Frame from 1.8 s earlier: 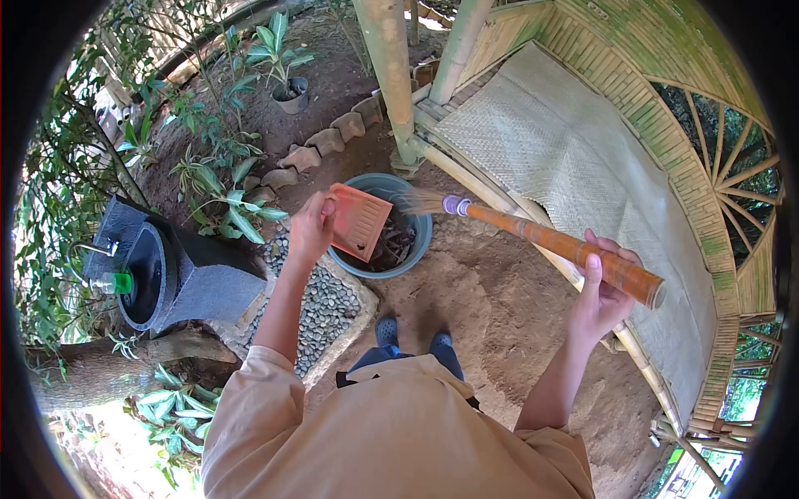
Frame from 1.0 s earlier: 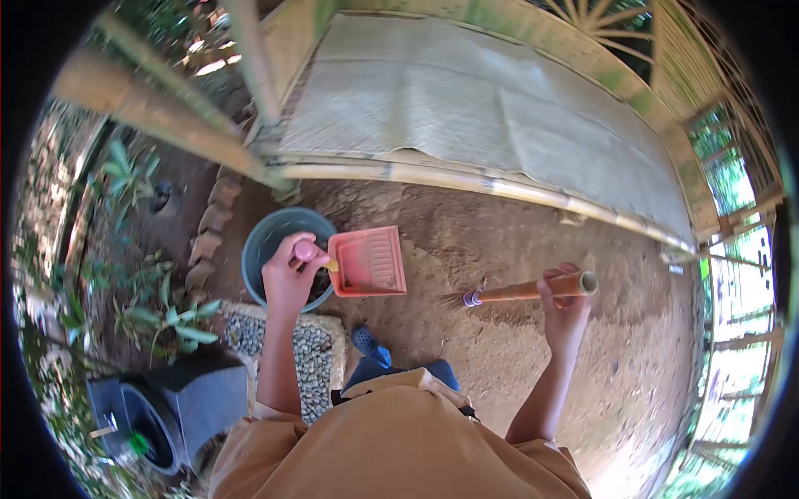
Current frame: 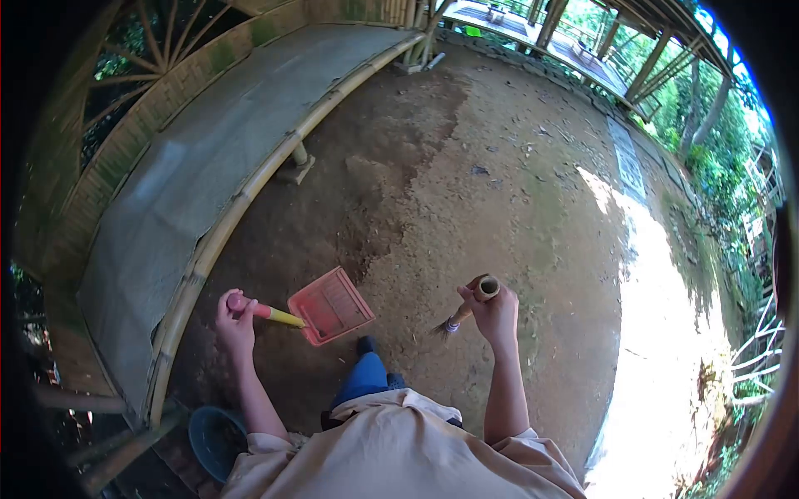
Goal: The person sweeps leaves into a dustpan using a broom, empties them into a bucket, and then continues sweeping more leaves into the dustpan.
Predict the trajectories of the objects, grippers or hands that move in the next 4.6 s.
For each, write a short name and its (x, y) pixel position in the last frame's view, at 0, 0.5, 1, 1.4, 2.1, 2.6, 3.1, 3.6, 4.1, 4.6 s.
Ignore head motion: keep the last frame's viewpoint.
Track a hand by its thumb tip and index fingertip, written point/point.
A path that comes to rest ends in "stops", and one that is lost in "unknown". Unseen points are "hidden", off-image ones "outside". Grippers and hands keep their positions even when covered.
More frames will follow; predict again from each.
orange dustpan with yellow handle: (328, 307) (391, 209) (420, 152) (443, 140) (477, 105) (474, 100) (469, 109) stops
bamboo-handled broom: (466, 308) (519, 235) (526, 167) (534, 142) (544, 103) (528, 89) (524, 102) (517, 105) (520, 97) (511, 100)
left hand: (253, 303)/(238, 290) (346, 184)/(337, 172) (391, 139)/(385, 132) (416, 124)/(409, 117) (456, 93)/(451, 87) (460, 96)/(457, 92) (463, 113)/(460, 109) stops
right hand: (464, 288)/(476, 291) (540, 222)/(545, 225) (556, 165)/(561, 170) (558, 142)/(560, 147) (556, 103)/(558, 105) (531, 92)/(535, 93) (526, 105)/(529, 103) (519, 108)/(522, 107) (531, 99)/(531, 101) (516, 104)/(517, 102)

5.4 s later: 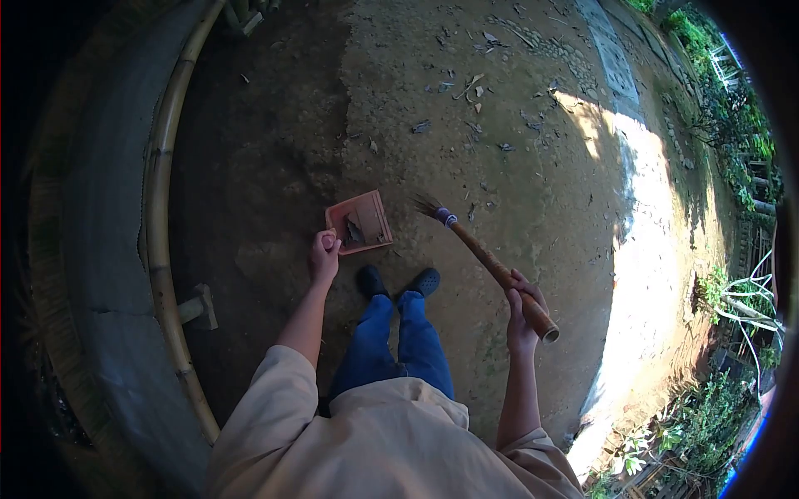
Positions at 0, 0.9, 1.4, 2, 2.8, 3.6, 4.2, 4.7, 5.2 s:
orange dustpan with yellow handle: (358, 223) (410, 233) (409, 231) (359, 239) (338, 260) (336, 276) (344, 283) (339, 277) (335, 271)
bamboo-handled broom: (484, 258) (503, 289) (525, 297) (494, 290) (467, 327) (435, 345) (457, 364) (460, 343) (433, 344)
left hand: (339, 241)/(330, 234) (398, 253)/(390, 242) (393, 248)/(385, 239) (330, 257)/(322, 251) (326, 278)/(318, 270) (323, 291)/(314, 285) (329, 296)/(321, 290) (327, 292)/(319, 285) (325, 292)/(316, 283)
right hand: (510, 289)/(513, 285) (517, 322)/(521, 319) (540, 330)/(542, 327) (502, 317)/(506, 314) (488, 358)/(492, 354) (467, 374)/(469, 369) (461, 380)/(466, 377) (498, 373)/(500, 366) (444, 357)/(447, 353)

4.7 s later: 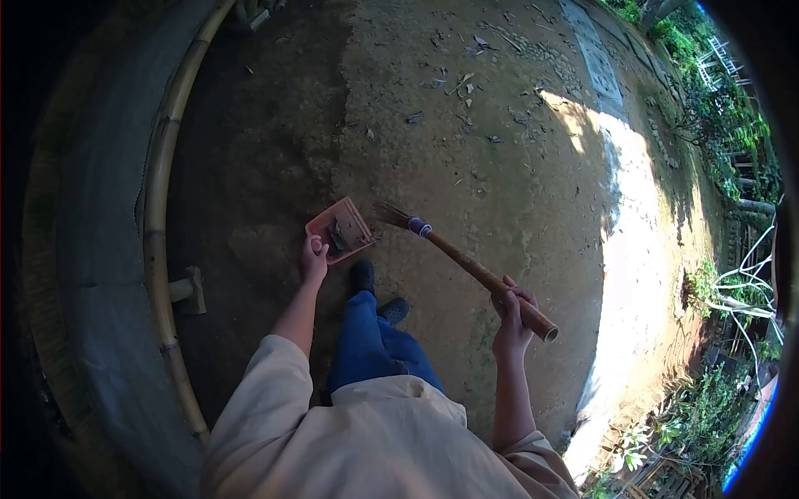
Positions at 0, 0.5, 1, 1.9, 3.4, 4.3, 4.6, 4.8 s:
orange dustpan with yellow handle: (340, 231) (336, 223) (325, 215) (342, 160) (335, 114) (349, 99) (369, 89) (382, 80)
bamboo-handled broom: (467, 264) (440, 266) (424, 253) (485, 137) (436, 61) (452, 53) (487, 55) (499, 62)
left hand: (327, 245)/(319, 239) (324, 245)/(316, 235) (313, 233)/(305, 226) (317, 164)/(305, 161) (322, 129)/(312, 127) (332, 111)/(322, 108) (350, 98)/(341, 94) (363, 87)/(354, 83)
right hand: (509, 292)/(510, 289) (452, 279)/(455, 276) (458, 271)/(460, 267) (515, 158)/(514, 156) (449, 71)/(451, 69) (486, 64)/(487, 64) (514, 70)/(515, 71) (513, 78)/(516, 77)

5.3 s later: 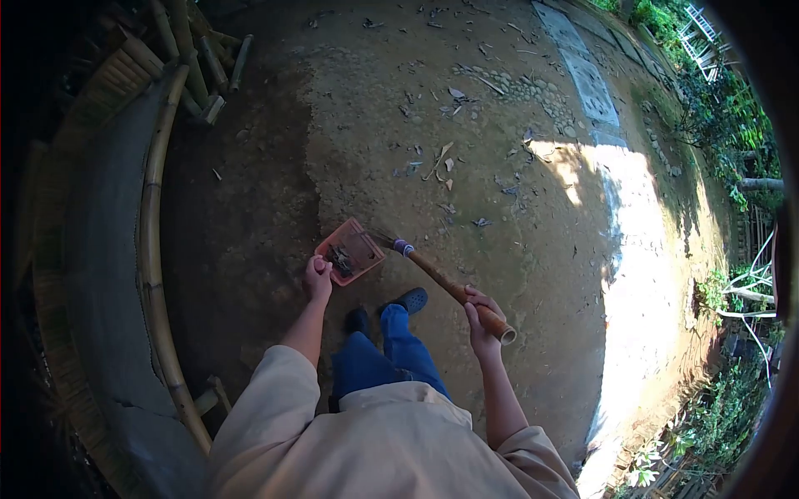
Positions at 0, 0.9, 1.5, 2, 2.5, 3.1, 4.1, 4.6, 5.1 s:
orange dustpan with yellow handle: (348, 252) (344, 230) (345, 222) (312, 200) (289, 191) (303, 171) (383, 147) (380, 145) (372, 144)
bamboo-handled broom: (442, 279) (430, 233) (461, 222) (420, 178) (339, 174) (381, 146) (480, 140) (496, 137) (467, 113)
left hand: (330, 263)/(321, 257) (325, 251)/(315, 248) (315, 241)/(305, 239) (285, 224)/(276, 222) (272, 210)/(265, 208) (284, 190)/(277, 187) (358, 160)/(350, 153) (360, 150)/(352, 143) (351, 157)/(341, 153)
right hand: (466, 304)/(469, 301) (441, 254)/(445, 247) (492, 247)/(494, 243) (445, 201)/(448, 198) (358, 187)/(361, 183) (412, 168)/(416, 165) (489, 158)/(493, 154) (521, 156)/(522, 154) (477, 132)/(480, 127)

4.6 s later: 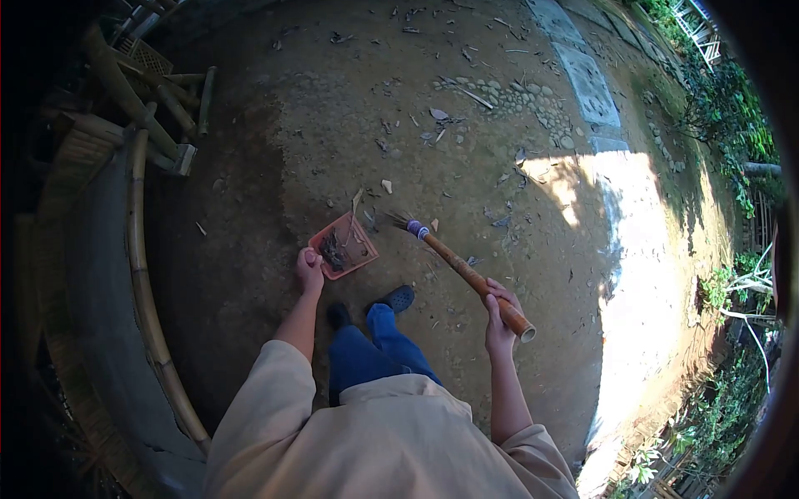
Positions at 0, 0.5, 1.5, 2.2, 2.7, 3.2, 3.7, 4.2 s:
orange dustpan with yellow handle: (342, 246) (335, 241) (320, 242) (289, 261) (258, 263) (254, 263) (257, 263) (262, 260)
bamboo-handled broom: (462, 269) (430, 231) (408, 261) (359, 279) (303, 233) (275, 270) (286, 277) (314, 262)
left hand: (322, 257)/(312, 249) (314, 262)/(304, 256) (301, 266)/(294, 260) (274, 279)/(267, 275) (245, 286)/(239, 286) stops
right hand: (488, 296)/(491, 292) (441, 257)/(444, 252) (424, 288)/(427, 284) (400, 308)/(406, 301) (321, 248)/(324, 243) (298, 277)/(299, 273) (319, 304)/(324, 295) (340, 285)/(345, 279)

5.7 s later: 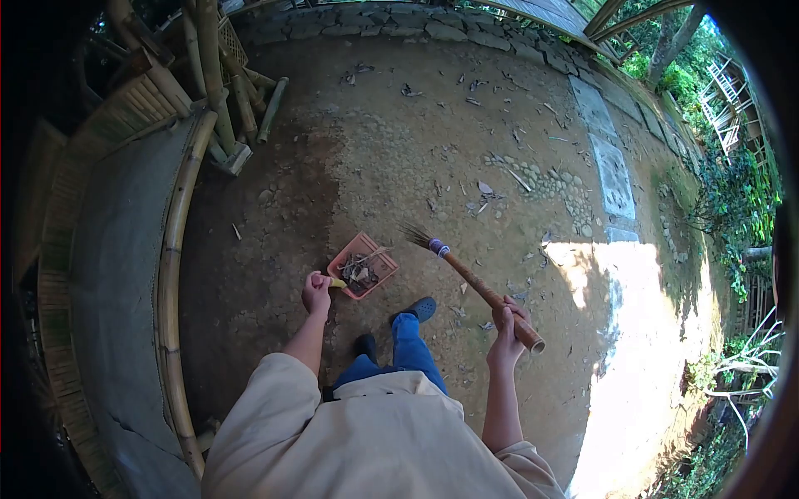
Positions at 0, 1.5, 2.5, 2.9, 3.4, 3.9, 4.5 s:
orange dustpan with yellow handle: (362, 266) (413, 196) (398, 188) (378, 195) (347, 217) (349, 219) (356, 209)
bamboo-handled broom: (476, 283) (510, 179) (485, 174) (471, 161) (424, 179) (439, 177) (432, 187)
left hand: (328, 278)/(319, 272) (394, 207)/(387, 201) (375, 205)/(368, 201) (352, 218)/(343, 215) (332, 238)/(324, 236) (331, 243)/(322, 242) (338, 235)/(329, 232)
right hand: (506, 309)/(508, 307) (531, 198)/(532, 197) (517, 186)/(519, 186) (490, 176)/(492, 174) (444, 189)/(444, 188) (473, 186)/(473, 184) (449, 201)/(451, 198)

